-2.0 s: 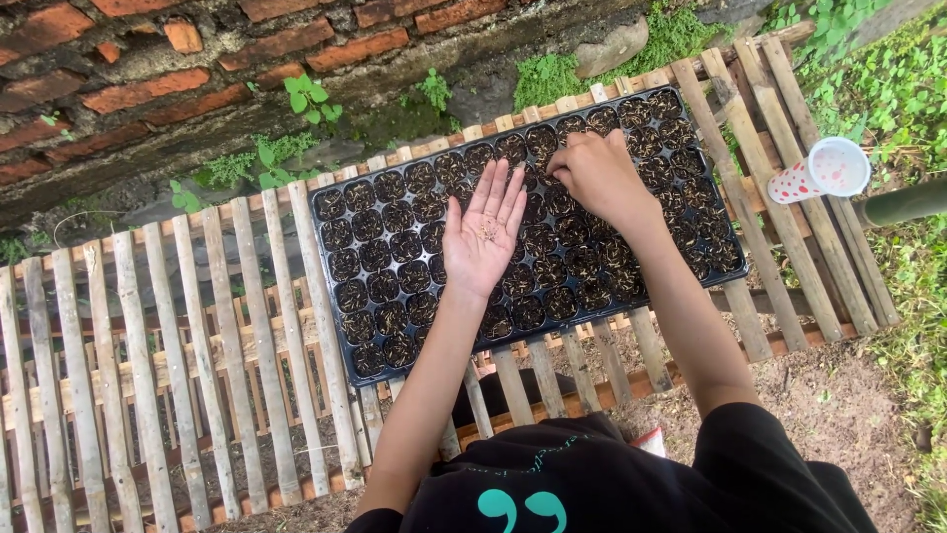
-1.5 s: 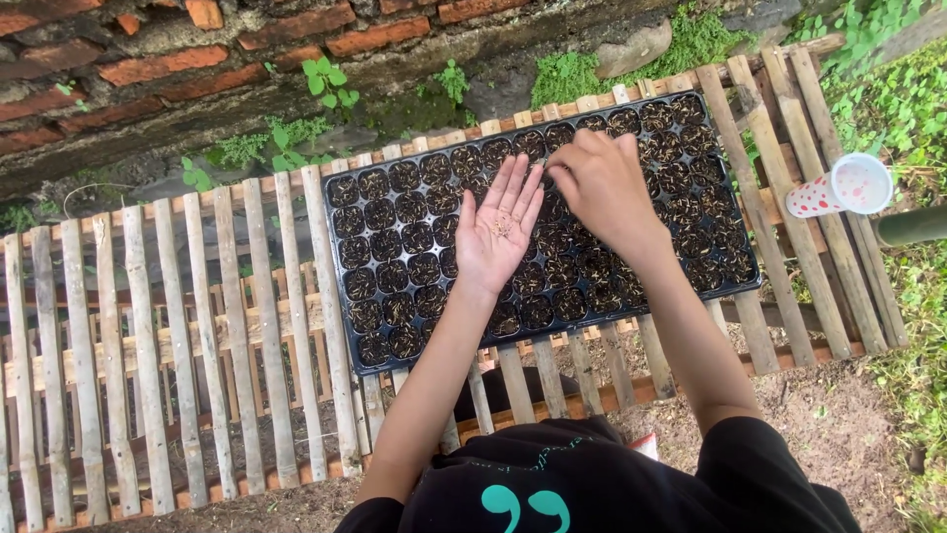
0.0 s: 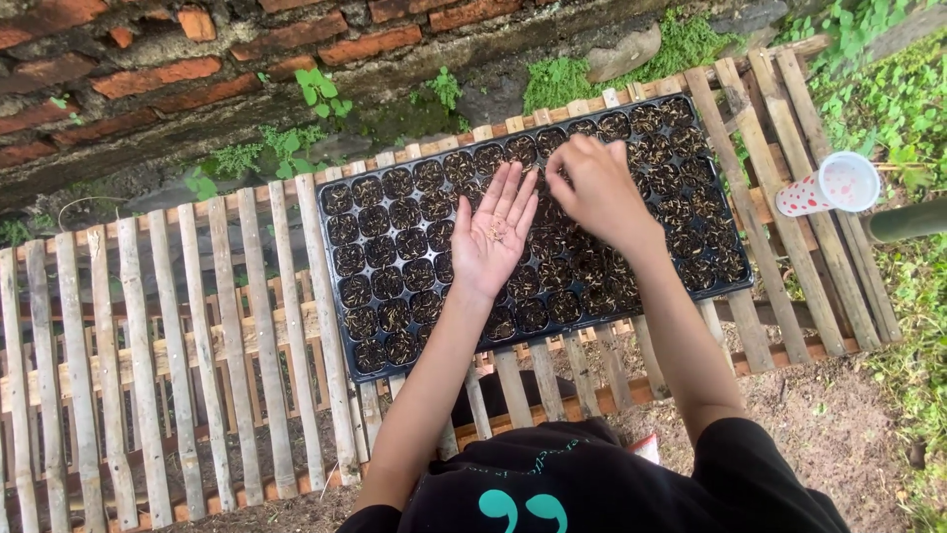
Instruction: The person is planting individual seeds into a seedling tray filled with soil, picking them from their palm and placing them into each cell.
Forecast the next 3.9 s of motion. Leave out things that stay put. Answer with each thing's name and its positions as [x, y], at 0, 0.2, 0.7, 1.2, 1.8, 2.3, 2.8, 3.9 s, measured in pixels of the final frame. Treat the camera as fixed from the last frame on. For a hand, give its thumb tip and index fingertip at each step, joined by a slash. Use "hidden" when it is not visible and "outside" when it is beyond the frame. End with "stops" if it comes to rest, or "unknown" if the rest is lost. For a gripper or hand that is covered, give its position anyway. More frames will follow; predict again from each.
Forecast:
right hand: [548, 179]/[553, 181] [567, 170]/[574, 167] [572, 170]/[574, 169] [566, 177]/[569, 175] [563, 178]/[565, 176] [545, 199]/[545, 198] [498, 248]/[502, 238] [577, 204]/[583, 202]

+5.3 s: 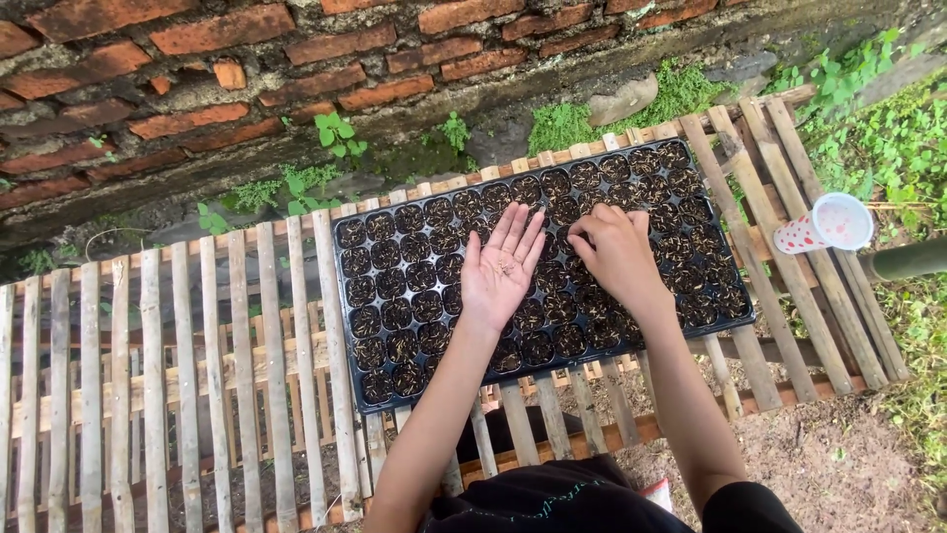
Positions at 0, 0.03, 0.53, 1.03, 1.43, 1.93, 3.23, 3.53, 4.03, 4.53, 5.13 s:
right hand: [572, 243]/[574, 239] [572, 241]/[573, 238] [508, 282]/[504, 273] [498, 280]/[494, 269] [498, 279]/[498, 271] [496, 275]/[495, 267] [588, 273]/[595, 275] [597, 273]/[598, 273] [576, 274]/[578, 270] [569, 262]/[573, 260] [505, 285]/[506, 273]

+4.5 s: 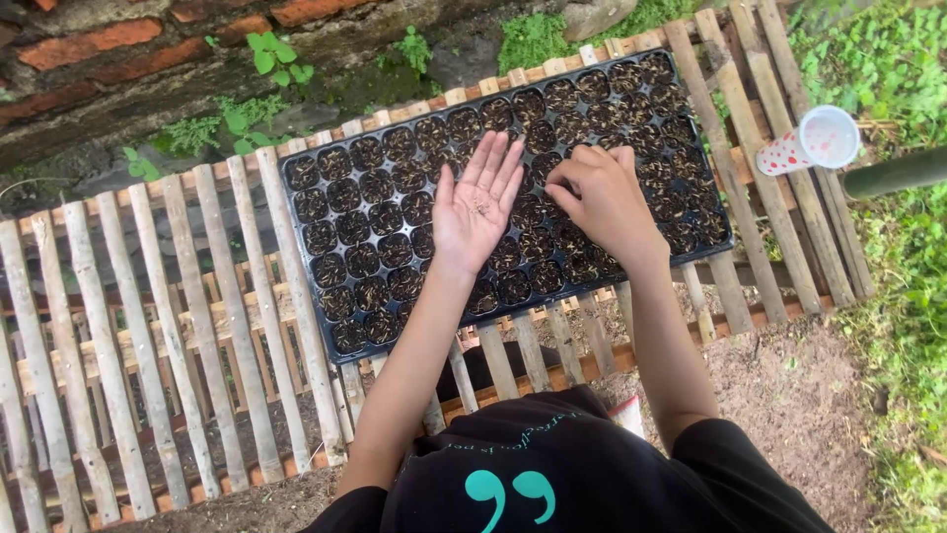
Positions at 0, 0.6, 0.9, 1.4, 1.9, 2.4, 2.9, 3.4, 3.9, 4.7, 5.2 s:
small pile of tan seeds: [481, 207] [472, 214] [474, 213] [477, 211] [483, 210] [485, 210] [485, 211] [486, 209] [484, 210] [491, 218] [527, 255]
left hand: [444, 163]/[492, 133] [444, 163]/[499, 134] [446, 163]/[499, 136] [451, 163]/[506, 137] [450, 161]/[504, 137] [455, 162]/[505, 137] [454, 162]/[504, 139] [453, 162]/[503, 138] [453, 162]/[503, 138] [458, 166]/[512, 144] [500, 201]/[562, 180]
right hand: [548, 194]/[552, 191] [480, 222]/[479, 208] [474, 222]/[474, 210] [481, 216]/[484, 206] [528, 183]/[529, 183] [577, 234]/[584, 233] [579, 248]/[581, 231] [563, 249]/[570, 239] [565, 244]/[576, 238] [557, 224]/[545, 217] [529, 254]/[532, 243]

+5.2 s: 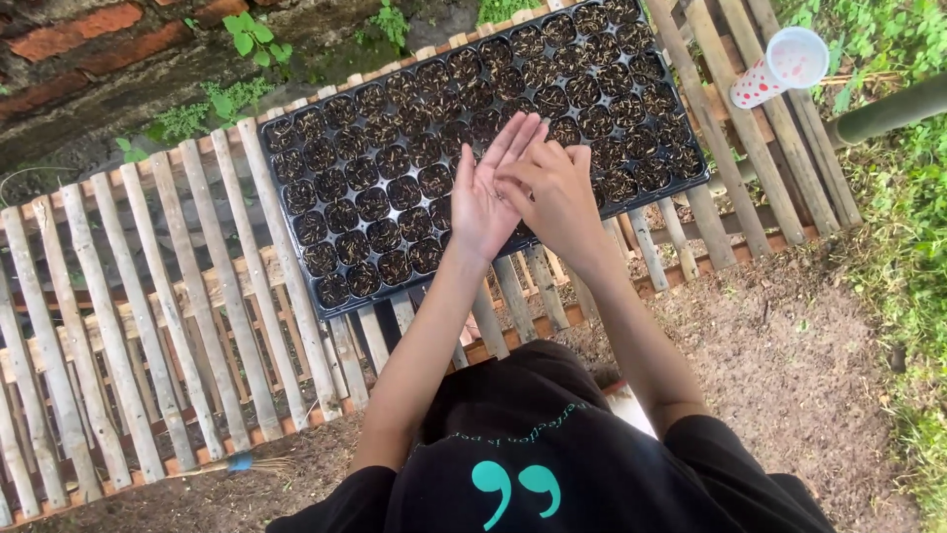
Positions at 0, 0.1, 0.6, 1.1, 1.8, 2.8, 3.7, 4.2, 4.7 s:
small pile of tan seeds: [496, 192] [495, 196] [494, 204] [494, 213] [481, 219] [481, 210] [456, 133] stops
left hand: [464, 139]/[523, 113] [463, 146]/[526, 119] [473, 155]/[533, 130] [456, 162]/[514, 135] [441, 173]/[489, 142] [442, 168]/[485, 135] [419, 80]/[461, 43] [415, 82]/[454, 45] [414, 84]/[455, 48]
right hand: [496, 189]/[498, 178] [494, 198]/[499, 184] [502, 199]/[510, 194] [550, 168]/[555, 164] [563, 209]/[566, 203] [551, 214]/[559, 211] [548, 37]/[537, 37] [540, 42]/[531, 49] [555, 62]/[546, 75]

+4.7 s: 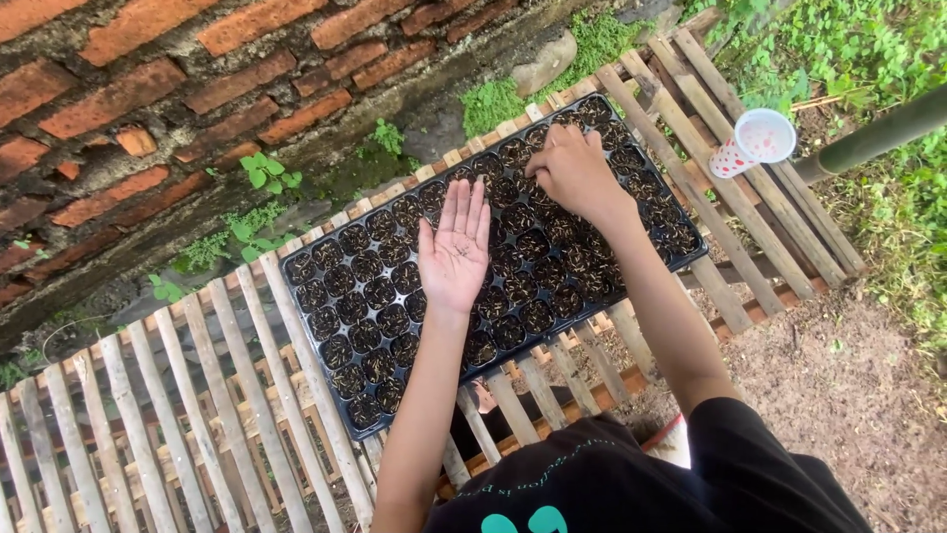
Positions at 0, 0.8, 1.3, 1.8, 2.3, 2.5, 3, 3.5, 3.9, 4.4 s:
right hand: [545, 172]/[538, 183] [560, 194]/[554, 202] [562, 203]/[554, 212] [570, 228]/[569, 233] [578, 245]/[593, 267] [582, 250]/[603, 270] [587, 259]/[617, 284] [587, 280]/[619, 296] [587, 280]/[620, 296] [579, 275]/[616, 294]

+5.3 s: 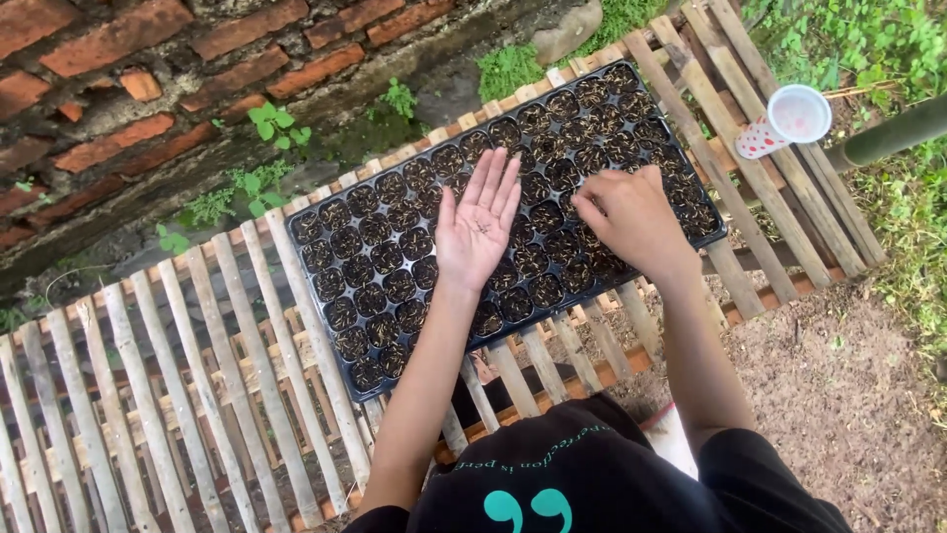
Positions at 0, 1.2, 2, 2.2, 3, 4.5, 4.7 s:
right hand: [575, 205]/[579, 212] [484, 228]/[487, 221] [520, 141]/[524, 140] [532, 109]/[536, 108] [533, 113]/[533, 113] [472, 239]/[475, 232] [477, 240]/[480, 231]

